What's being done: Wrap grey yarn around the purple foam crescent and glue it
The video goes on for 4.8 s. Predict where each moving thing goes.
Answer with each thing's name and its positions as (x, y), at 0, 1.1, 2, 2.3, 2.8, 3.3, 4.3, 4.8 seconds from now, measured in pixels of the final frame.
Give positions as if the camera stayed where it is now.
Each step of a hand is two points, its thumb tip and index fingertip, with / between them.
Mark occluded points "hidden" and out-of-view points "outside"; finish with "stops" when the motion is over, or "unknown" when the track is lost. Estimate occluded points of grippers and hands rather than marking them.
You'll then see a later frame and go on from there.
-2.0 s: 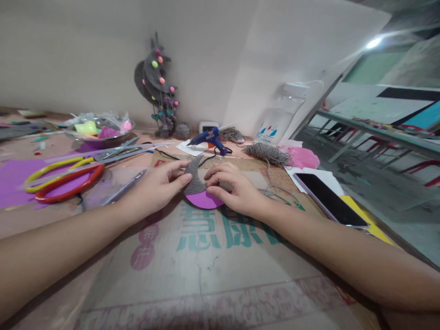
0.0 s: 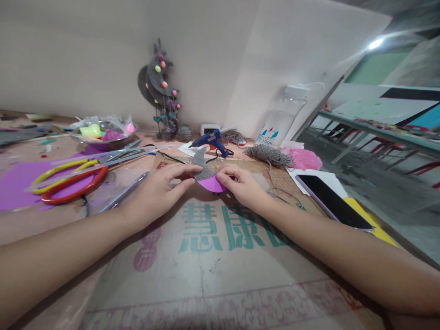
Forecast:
purple foam crescent wrapped with grey yarn: (207, 178) (207, 179) (201, 184) (198, 178) (197, 173) (196, 175) stops
blue hot glue gun: (211, 139) (211, 139) (211, 139) (211, 139) (211, 139) (210, 138) (226, 160) (238, 177)
left hand: (193, 180)/(202, 169) (196, 182)/(202, 175) (194, 172)/(198, 166) (189, 167)/(191, 161) (187, 166)/(188, 163) stops
right hand: (217, 174)/(219, 185) (216, 175)/(220, 186) (217, 177)/(217, 178) (224, 168)/(221, 170) (229, 147)/(227, 140) (207, 147)/(210, 143) unknown

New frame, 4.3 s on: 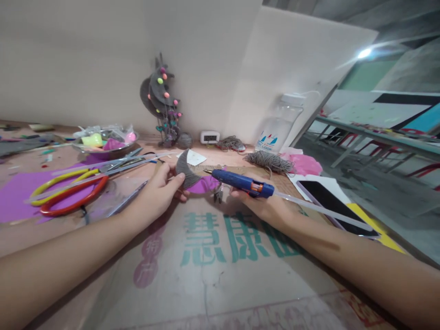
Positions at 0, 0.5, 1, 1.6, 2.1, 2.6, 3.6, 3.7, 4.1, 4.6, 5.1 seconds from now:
purple foam crescent wrapped with grey yarn: (195, 182) (195, 182) (195, 182) (195, 182) (194, 183) (196, 184) (197, 184) (197, 183) (191, 173) (199, 190) (200, 193)
blue hot glue gun: (226, 167) (240, 185) (238, 185) (238, 185) (238, 185) (238, 183) (210, 146) stops
left hand: (188, 174)/(188, 171) (188, 174)/(187, 171) (187, 173)/(187, 171) (188, 174)/(189, 169) (187, 174)/(188, 168) (188, 176)/(190, 172) (190, 174)/(189, 173) (189, 173)/(189, 172) (184, 168)/(180, 168) (194, 178)/(194, 175) (195, 180)/(197, 179)

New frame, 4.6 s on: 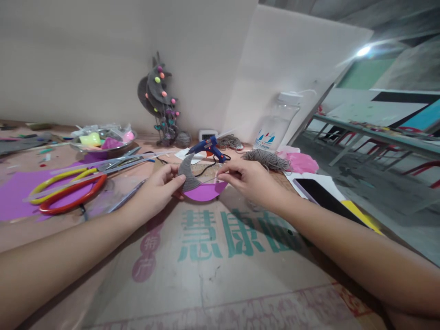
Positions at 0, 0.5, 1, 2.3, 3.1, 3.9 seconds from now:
left hand: (191, 176)/(191, 174) (192, 179)/(194, 177) (193, 179)/(194, 176) (193, 176)/(191, 181) (193, 179)/(187, 190) (196, 183)/(187, 196)
right hand: (219, 176)/(217, 179) (220, 173)/(219, 177) (219, 174)/(220, 179) (211, 202)/(214, 205) (210, 181)/(208, 186) (205, 185)/(208, 199)

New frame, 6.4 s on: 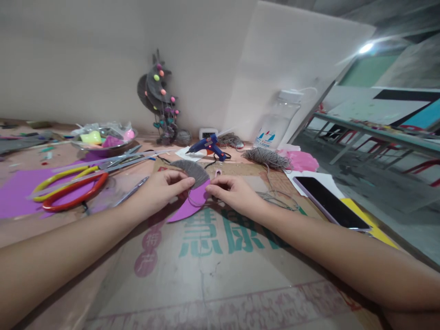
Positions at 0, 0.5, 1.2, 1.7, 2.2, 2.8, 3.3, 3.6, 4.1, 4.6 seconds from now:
purple foam crescent wrapped with grey yarn: (199, 187) (200, 187) (203, 183) (204, 180) (208, 175) (201, 185) (195, 185) stops
small pink thread snips: (218, 175) (218, 175) (218, 175) (218, 175) (218, 175) (218, 175) (215, 185) (223, 174) (201, 199) (200, 189)
left hand: (196, 179)/(185, 192) (195, 178)/(186, 191) (192, 172)/(191, 187) (195, 179)/(190, 189) (168, 164)/(165, 172) (194, 176)/(188, 184) (190, 173)/(184, 181) (191, 172)/(182, 182) (188, 170)/(180, 182) (189, 173)/(188, 174)
right hand: (205, 188)/(206, 196) (206, 190)/(207, 193) (210, 181)/(213, 186) (211, 180)/(214, 184) (214, 176)/(217, 180) (207, 184)/(211, 191) (221, 180)/(216, 179) (225, 175)/(223, 175) (205, 201)/(204, 192) (210, 190)/(205, 178)

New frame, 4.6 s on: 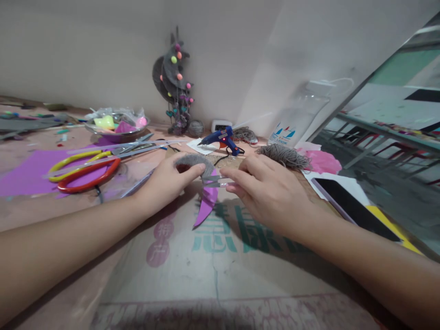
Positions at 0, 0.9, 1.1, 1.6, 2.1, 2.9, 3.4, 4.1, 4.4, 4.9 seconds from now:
purple foam crescent wrapped with grey yarn: (210, 178) (209, 180) (209, 179) (209, 180) (209, 178) (213, 178) (216, 181) (225, 173) (226, 172) (230, 169)
left hand: (205, 165)/(203, 165) (203, 167)/(202, 168) (204, 167)/(203, 169) (205, 167)/(203, 169) (204, 163)/(204, 167) (205, 163)/(194, 180) (209, 168)/(198, 179) (212, 183)/(215, 177) (209, 172)/(210, 172) (197, 157)/(206, 160)
right hand: (230, 185)/(223, 172) (233, 191)/(221, 179) (233, 190)/(220, 178) (231, 192)/(219, 179) (233, 188)/(218, 174) (228, 180)/(222, 169) (223, 176)/(219, 184) (224, 175)/(227, 180) (225, 173)/(228, 178) (229, 170)/(230, 174)

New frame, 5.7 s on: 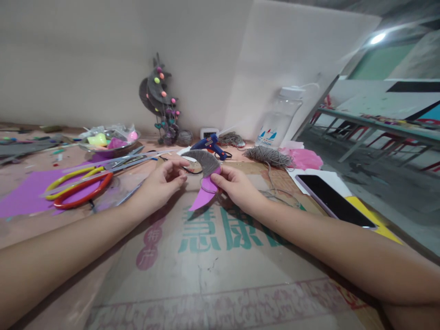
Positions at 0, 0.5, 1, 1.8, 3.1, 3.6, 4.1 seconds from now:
left hand: (190, 175)/(193, 167) (189, 178)/(192, 168) (184, 170)/(189, 171) (176, 166)/(178, 175) (193, 189)/(196, 198) (171, 171)/(178, 172) (177, 165)/(180, 182)

